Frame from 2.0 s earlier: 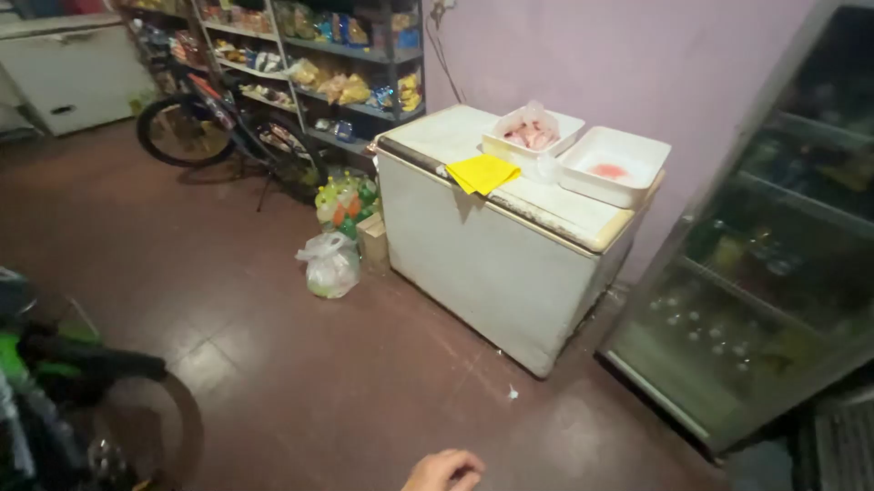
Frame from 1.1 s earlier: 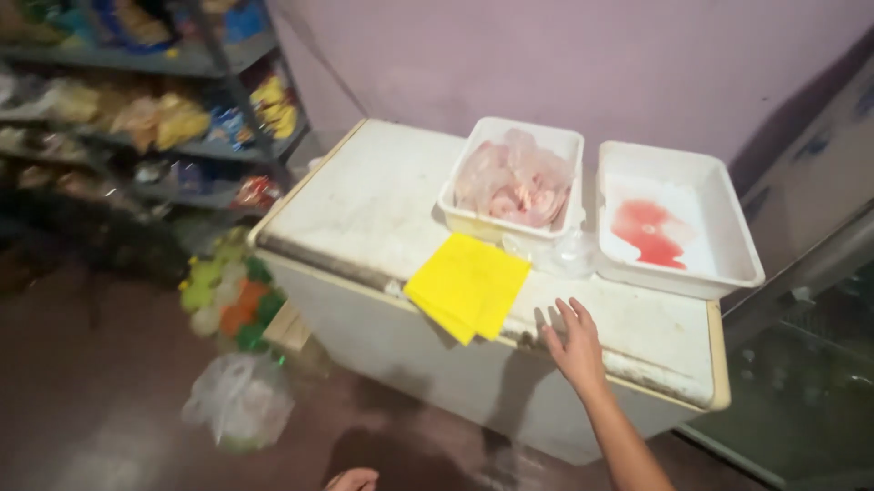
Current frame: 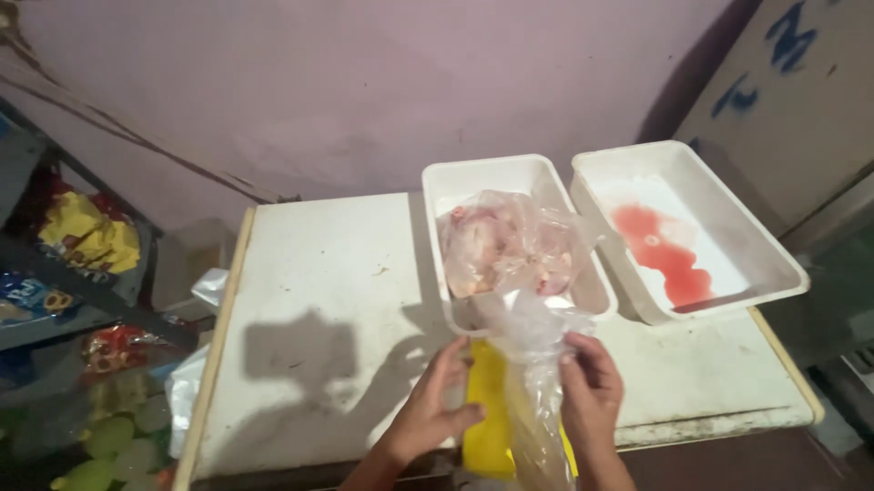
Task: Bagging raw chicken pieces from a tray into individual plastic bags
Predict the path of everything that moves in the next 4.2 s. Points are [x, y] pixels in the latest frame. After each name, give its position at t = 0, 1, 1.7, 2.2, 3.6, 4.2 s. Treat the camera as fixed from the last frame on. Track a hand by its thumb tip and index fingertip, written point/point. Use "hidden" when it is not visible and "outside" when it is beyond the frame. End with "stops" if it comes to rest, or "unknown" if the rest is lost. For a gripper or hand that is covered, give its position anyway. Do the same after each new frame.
clear plastic bag: [530, 375] [404, 336] [333, 342] [377, 322] [337, 362] [323, 352]
left hand: [482, 410]/[462, 343] [289, 265]/[271, 284] [244, 267]/[219, 274] [196, 244]/[184, 251] [436, 385]/[431, 382] [419, 353]/[416, 359]
right hand: [566, 361]/[572, 342] [524, 349]/[527, 342] [434, 351]/[448, 302] [538, 342]/[530, 317] [444, 355]/[443, 337] [445, 355]/[436, 322]

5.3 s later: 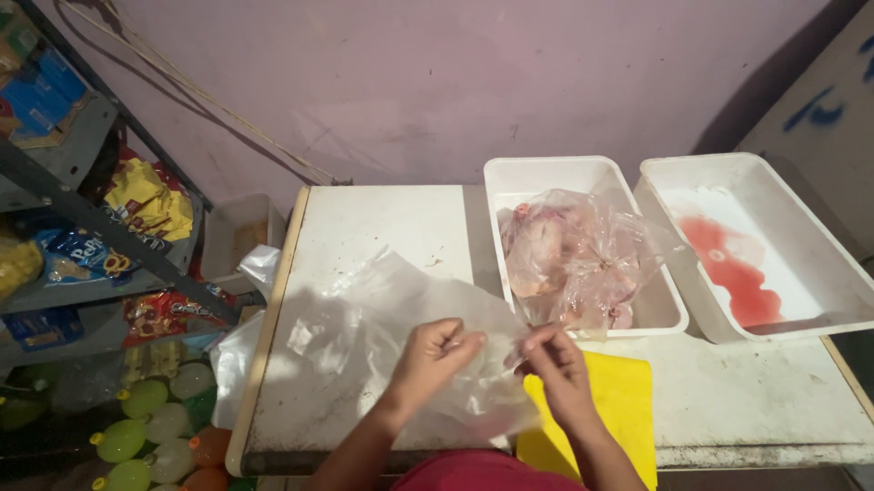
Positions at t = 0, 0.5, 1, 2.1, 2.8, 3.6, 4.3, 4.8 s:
clear plastic bag: [417, 341] [476, 355] [477, 347] [448, 370] [450, 381] [479, 356] [478, 357] [471, 361]
left hand: [480, 340]/[448, 356] [398, 314]/[382, 317] [415, 328]/[428, 331] [400, 380]/[379, 372] [417, 329]/[432, 329] [421, 364]/[424, 352] [414, 372]/[427, 344] [399, 353]/[400, 348]
right hand: [527, 345]/[527, 353] [578, 336]/[595, 329] [567, 346]/[550, 337] [509, 442]/[493, 381] [516, 392]/[499, 372] [524, 241]/[508, 243] [592, 319]/[604, 304] [592, 317]/[609, 293]

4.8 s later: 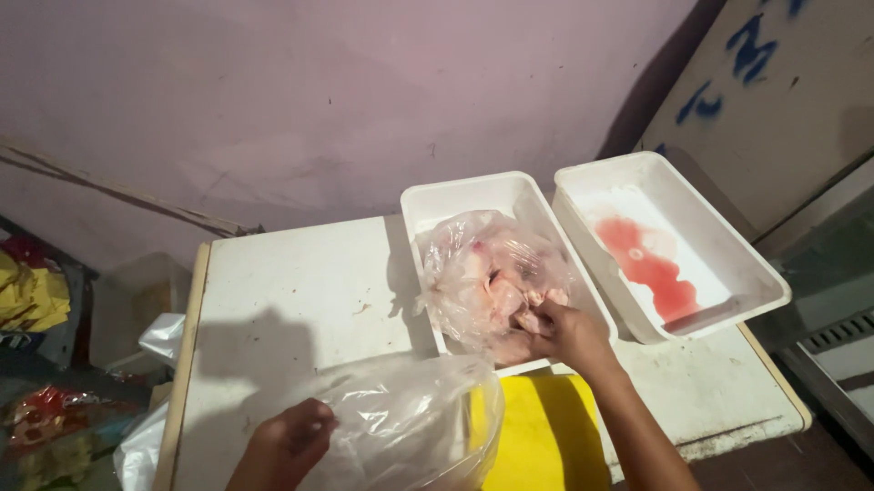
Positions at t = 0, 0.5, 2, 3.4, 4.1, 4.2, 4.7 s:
clear plastic bag: [410, 423] [392, 425] [373, 431] [367, 411] [368, 400] [367, 401] [374, 409]
raw chicken leg quarter: [539, 314] [537, 305] [491, 344] [375, 421] stops
left hand: [327, 432]/[329, 426] [321, 429]/[331, 410] [340, 377]/[340, 336] [305, 389]/[296, 350] [307, 390]/[304, 358] [308, 391]/[305, 359] [306, 397]/[302, 370]
right hand: [530, 345]/[542, 317] [549, 325]/[551, 309] [531, 311]/[532, 304] [493, 293]/[488, 286] [498, 259]/[495, 249] [501, 258]/[492, 241] [532, 284]/[523, 265]

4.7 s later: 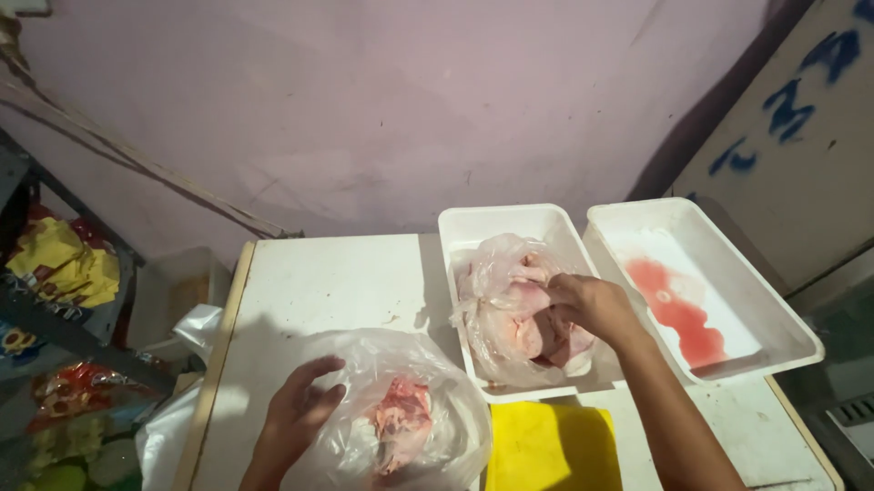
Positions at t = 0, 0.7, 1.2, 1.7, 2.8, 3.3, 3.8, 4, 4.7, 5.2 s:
clear plastic bag: [403, 412] [385, 421] [387, 424] [366, 422] [383, 409] [381, 417] [382, 423] [373, 427] [353, 417] [349, 370]
raw chicken leg quarter: [533, 295] [571, 311] [476, 417] [377, 412] [365, 424] [365, 424] [365, 424] [365, 424] [365, 424] hidden
raw chicken drumstick: hidden hidden hidden hidden [529, 283] [542, 289] [568, 342] [441, 432] [350, 427] hidden
left hand: [341, 391]/[339, 365] [338, 391]/[337, 349] [340, 390]/[348, 346] [311, 387]/[326, 336] [317, 395]/[323, 349] [315, 401]/[320, 354] [321, 385]/[335, 340] [315, 389]/[340, 336] [254, 370]/[269, 337] [143, 308]/[138, 308]
right hand: [562, 311]/[555, 291] [602, 299]/[619, 291] [511, 378]/[512, 361] [392, 435]/[382, 425] [524, 289]/[534, 271] [549, 306]/[559, 299] [619, 348]/[639, 355] [480, 406]/[488, 394] outside/[417, 455] [488, 366]/[484, 363]

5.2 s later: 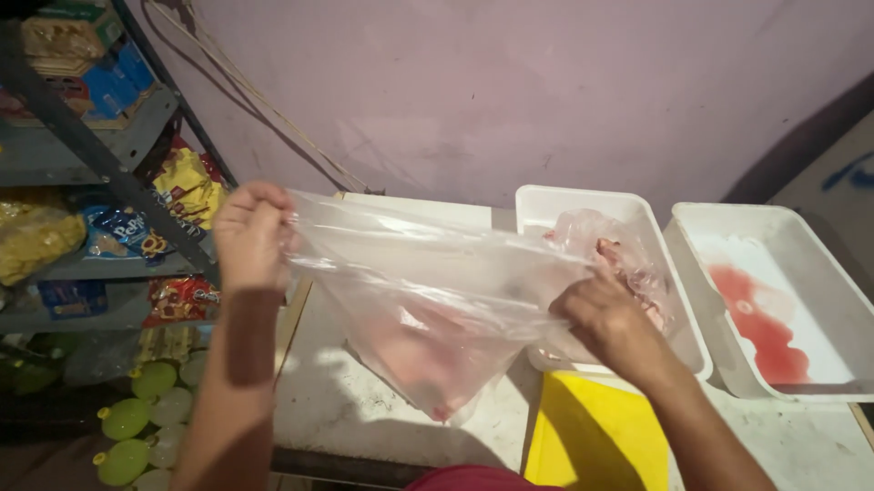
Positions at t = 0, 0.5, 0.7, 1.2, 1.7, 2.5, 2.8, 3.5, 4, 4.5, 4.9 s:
clear plastic bag: [430, 300] [457, 318] [461, 324] [465, 317] [484, 333] [487, 353] [469, 357] [466, 360] [468, 355] [455, 367] [462, 371]
left hand: [283, 208]/[282, 206] [304, 267]/[309, 252] [331, 319]/[308, 271] [425, 316]/[419, 344] [443, 344]/[434, 334] [446, 397]/[438, 349] [420, 334]/[438, 338] [460, 314]/[467, 335] [469, 328]/[474, 320] [451, 317]/[460, 302] [467, 335]/[475, 304]
right hand: [559, 320]/[556, 316] [628, 316]/[627, 302] [648, 391]/[687, 309] [543, 320]/[528, 324] [556, 348]/[540, 347] [557, 332]/[542, 314] [557, 330]/[512, 315] [492, 338]/[503, 362] [477, 308]/[486, 282] [467, 342]/[467, 316] [482, 358]/[478, 352]

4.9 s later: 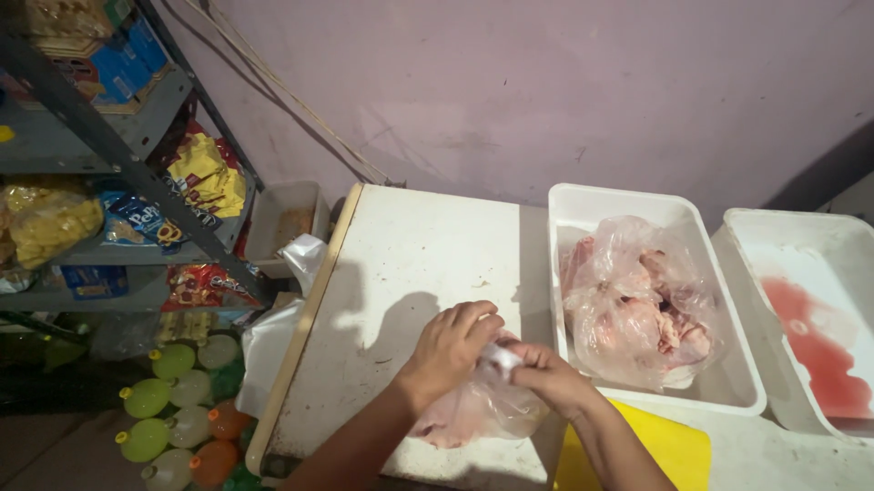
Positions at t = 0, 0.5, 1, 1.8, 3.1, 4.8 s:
clear plastic bag: [481, 396] [468, 393] [468, 387] [465, 389] [480, 386] [458, 287]
left hand: [488, 354]/[497, 323] [474, 350]/[468, 344] [431, 322]/[433, 334] [512, 391]/[497, 301] [484, 435]/[477, 365] [286, 317]/[276, 305]
right hand: [503, 382]/[499, 375] [528, 331]/[520, 336] [548, 391]/[547, 374] [504, 368]/[496, 343] [516, 396]/[518, 350] [483, 406]/[480, 374]

